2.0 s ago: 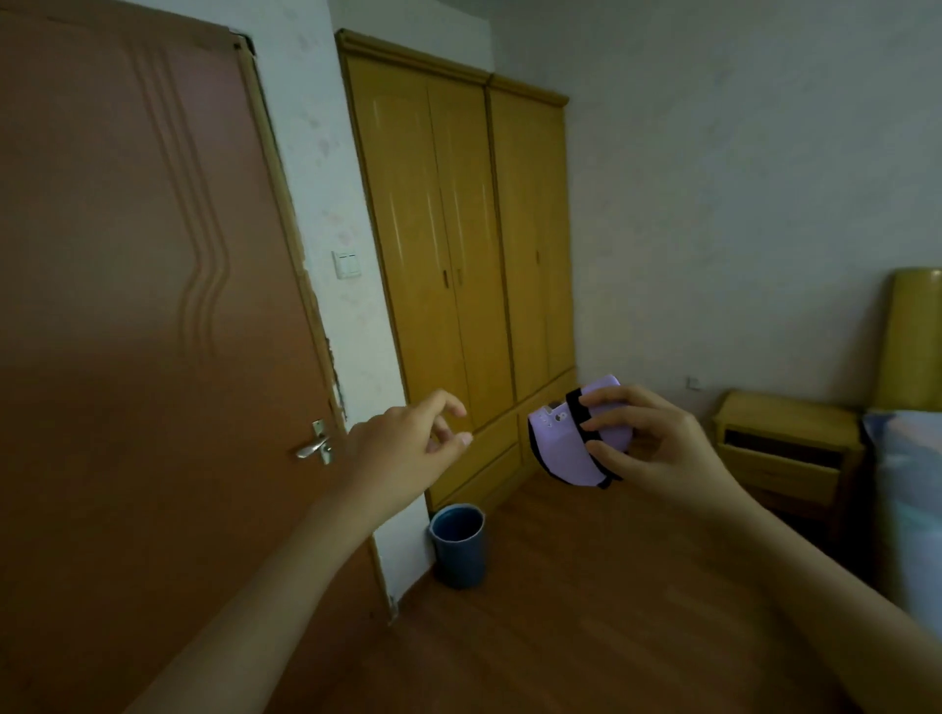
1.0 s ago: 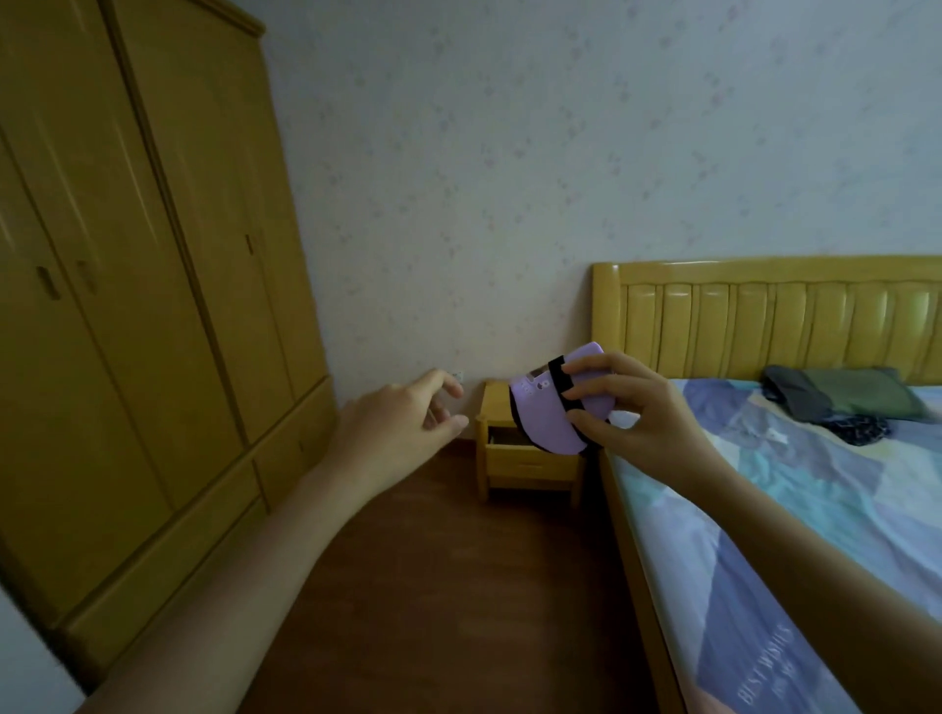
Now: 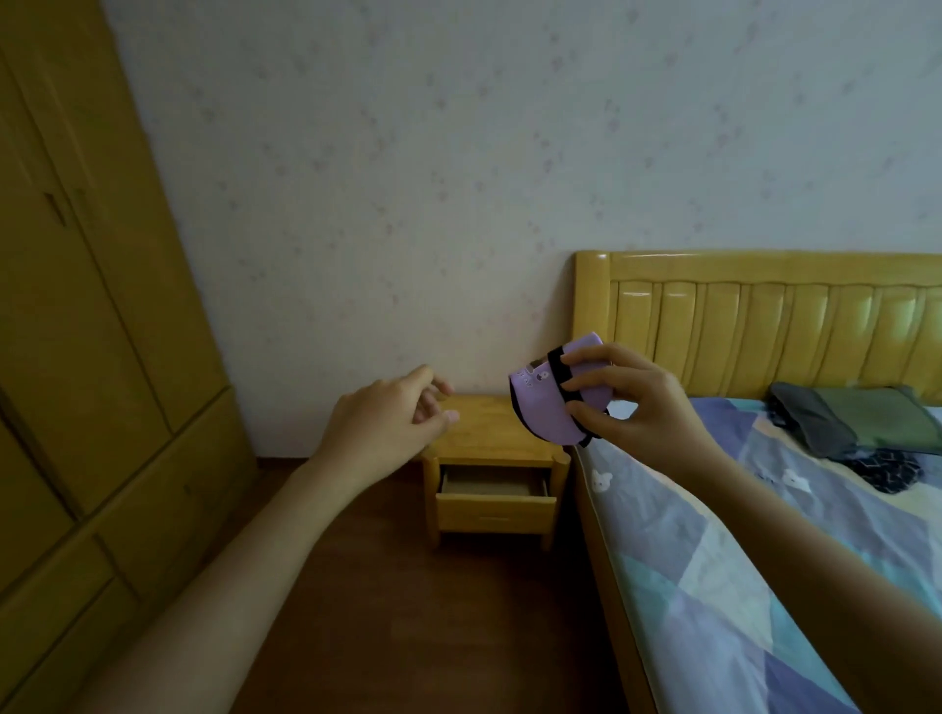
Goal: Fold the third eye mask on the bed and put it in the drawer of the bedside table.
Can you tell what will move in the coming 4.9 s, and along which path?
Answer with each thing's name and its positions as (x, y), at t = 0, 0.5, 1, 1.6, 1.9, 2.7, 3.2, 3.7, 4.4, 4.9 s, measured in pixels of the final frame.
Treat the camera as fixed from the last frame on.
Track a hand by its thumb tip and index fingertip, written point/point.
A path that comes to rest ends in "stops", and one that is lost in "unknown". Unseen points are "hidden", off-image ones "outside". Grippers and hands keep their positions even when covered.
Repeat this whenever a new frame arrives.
purple eye mask with black strap: (556, 392) (512, 356) (487, 402) (502, 479) (505, 487) (515, 488) (518, 493) (519, 499) (520, 488) (520, 488)
left hand: (459, 404)/(454, 388) (463, 373)/(458, 367) (467, 406)/(462, 403) (475, 483)/(469, 479) (475, 484)/(467, 490) (476, 502)/(471, 505) (483, 499)/(478, 504) (482, 500)/(478, 502) (493, 430)/(487, 428) (549, 303)/(543, 297)
right hand: (572, 404)/(563, 387) (520, 364)/(514, 356) (491, 406)/(487, 400) (505, 482)/(503, 469) (509, 490)/(505, 478) (518, 492)/(515, 480) (523, 500)/(517, 491) (522, 511)/(517, 505) (515, 436)/(509, 433) (577, 313)/(573, 302)

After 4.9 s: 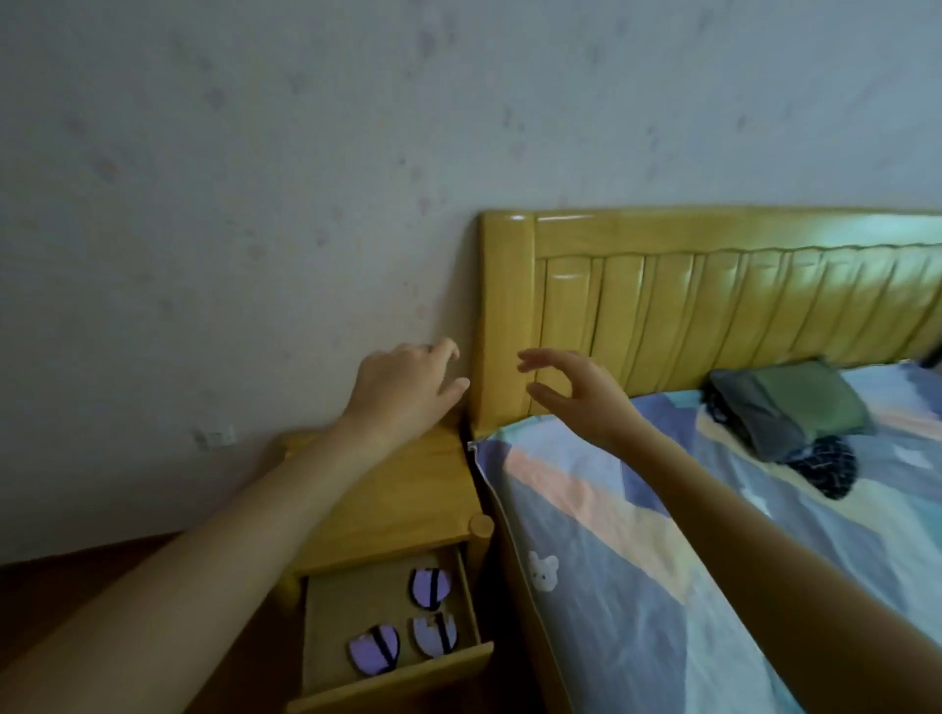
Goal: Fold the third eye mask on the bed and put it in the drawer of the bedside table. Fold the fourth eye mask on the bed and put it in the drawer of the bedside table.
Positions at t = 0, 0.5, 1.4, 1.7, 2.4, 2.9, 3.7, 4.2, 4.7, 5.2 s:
left hand: (464, 373)/(449, 351) (564, 306)/(579, 242) unknown
right hand: (524, 390)/(513, 359) (702, 332)/(692, 291) unknown

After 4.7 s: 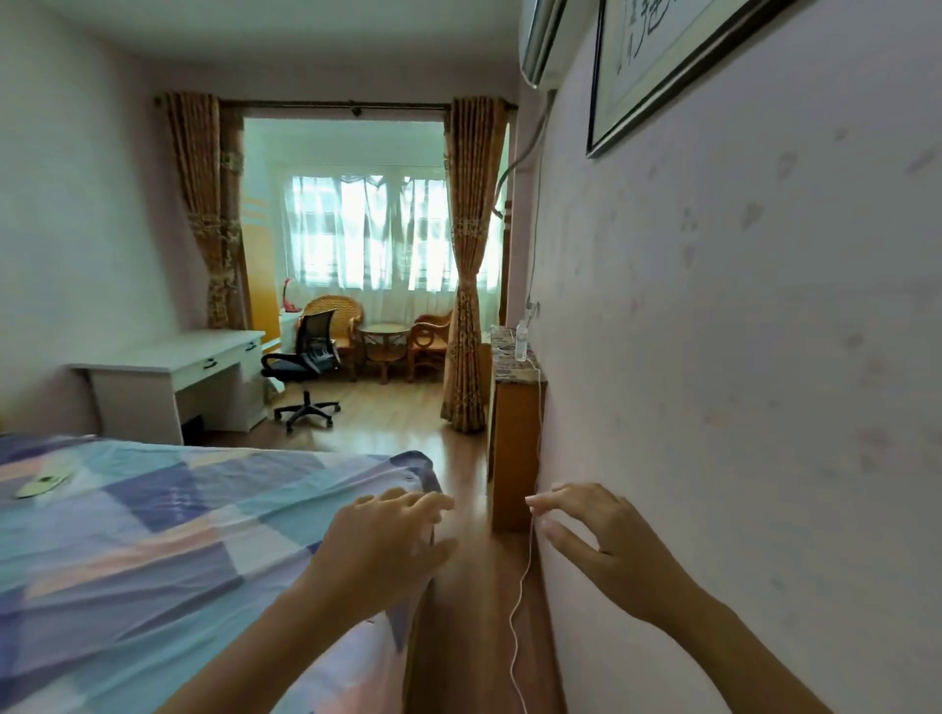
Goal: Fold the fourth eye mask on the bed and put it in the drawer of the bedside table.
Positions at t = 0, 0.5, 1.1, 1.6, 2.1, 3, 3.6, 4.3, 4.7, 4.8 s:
left hand: (477, 536)/(471, 493) (424, 394)/(420, 378) (452, 335)/(449, 328) (440, 309)/(435, 301) (441, 293)/(438, 281) (370, 289)/(363, 282) (299, 288)/(291, 286) (215, 308)/(205, 313) (152, 330)/(145, 332) (138, 336)/(132, 340)
right hand: (546, 526)/(522, 505) (485, 392)/(475, 389) (479, 336)/(473, 331) (466, 310)/(460, 304) (461, 292)/(457, 285) (392, 286)/(386, 283) (311, 280)/(304, 278) (219, 300)/(216, 302) (161, 315)/(156, 318) (146, 322)/(141, 325)

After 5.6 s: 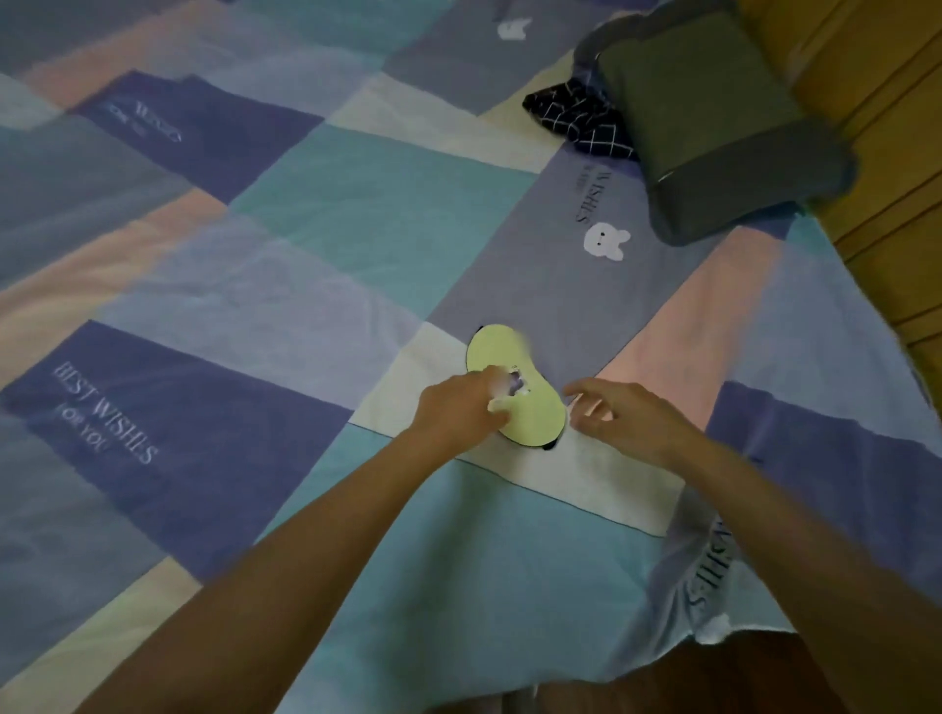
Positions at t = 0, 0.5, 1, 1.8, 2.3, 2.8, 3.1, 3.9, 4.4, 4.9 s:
yellow-green eye mask with black strap: (517, 386) (515, 389) (508, 356) (515, 339) (511, 342) (490, 320) (481, 322) (448, 321) (446, 329) (483, 349)
left hand: (507, 408)/(503, 382) (521, 412)/(512, 360) (514, 330)/(502, 334) (484, 297)/(504, 296) (510, 329)/(503, 324) (485, 310)/(480, 300) (477, 309)/(470, 295) (442, 323)/(431, 313) (440, 327)/(429, 315) (480, 339)/(475, 321)
right hand: (574, 420)/(559, 399) (533, 384)/(526, 354) (520, 330)/(526, 288) (539, 328)/(525, 298) (533, 330)/(532, 306) (502, 361)/(499, 364) (502, 389)/(500, 382) (575, 337)/(566, 371) (575, 337)/(548, 401) (527, 380)/(544, 337)

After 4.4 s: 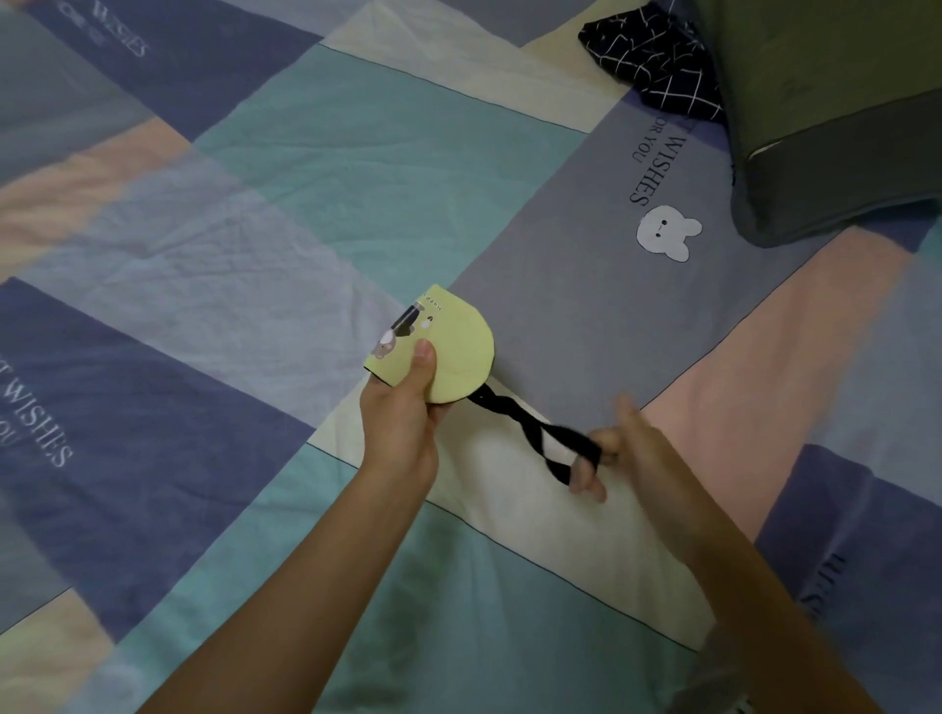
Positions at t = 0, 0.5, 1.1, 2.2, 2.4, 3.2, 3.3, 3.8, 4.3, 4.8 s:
yellow-green eye mask with black strap: (436, 345) (485, 376) (529, 432) (518, 457) (507, 442) hidden hidden hidden hidden hidden
left hand: (427, 341)/(415, 321) (480, 367)/(476, 339) (518, 394)/(538, 404) (530, 454)/(545, 387) (524, 440)/(532, 366) unknown
right hand: (620, 385)/(567, 475) (540, 434)/(572, 370) (519, 459)/(526, 425) (536, 465)/(513, 435) (523, 455)/(498, 417) unknown

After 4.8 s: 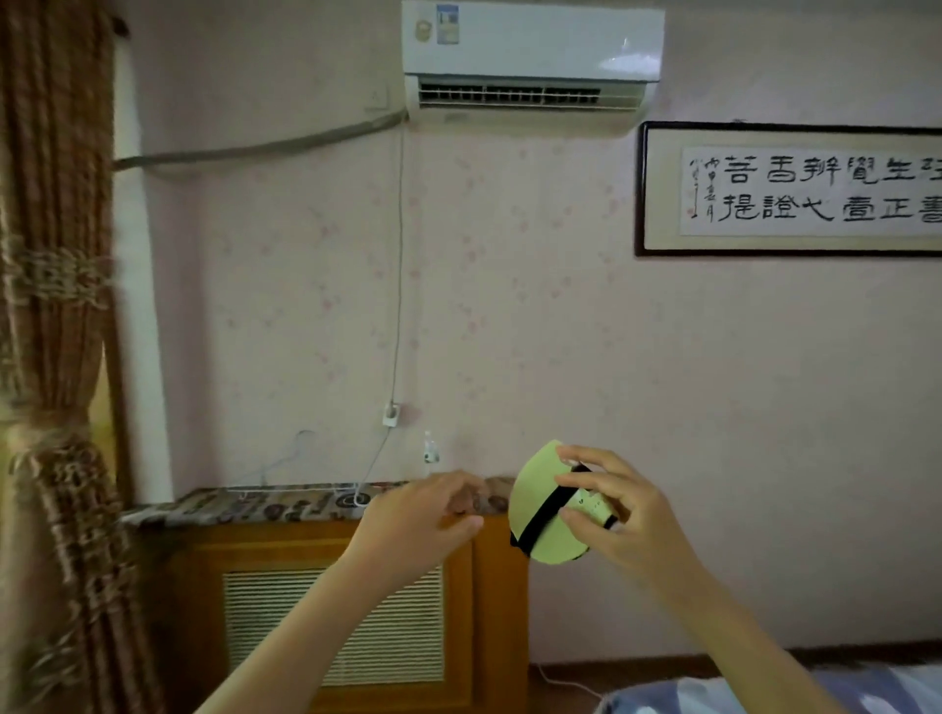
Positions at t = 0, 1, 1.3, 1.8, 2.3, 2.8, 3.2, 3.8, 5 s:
yellow-green eye mask with black strap: (558, 504) (539, 390) (574, 388) (644, 377) (738, 382) (864, 388) (941, 384) outside outside
left hand: (486, 510)/(489, 481) (513, 392)/(516, 385) (556, 390)/(561, 384) (629, 378)/(634, 373) (723, 374)/(730, 371) (849, 382)/(858, 380) (913, 380)/(922, 378) outside outside
right hand: (559, 510)/(548, 485) (542, 394)/(537, 383) (576, 391)/(571, 382) (646, 379)/(643, 371) (740, 383)/(741, 376) (865, 387)/(866, 381) (941, 385)/(940, 378) outside outside

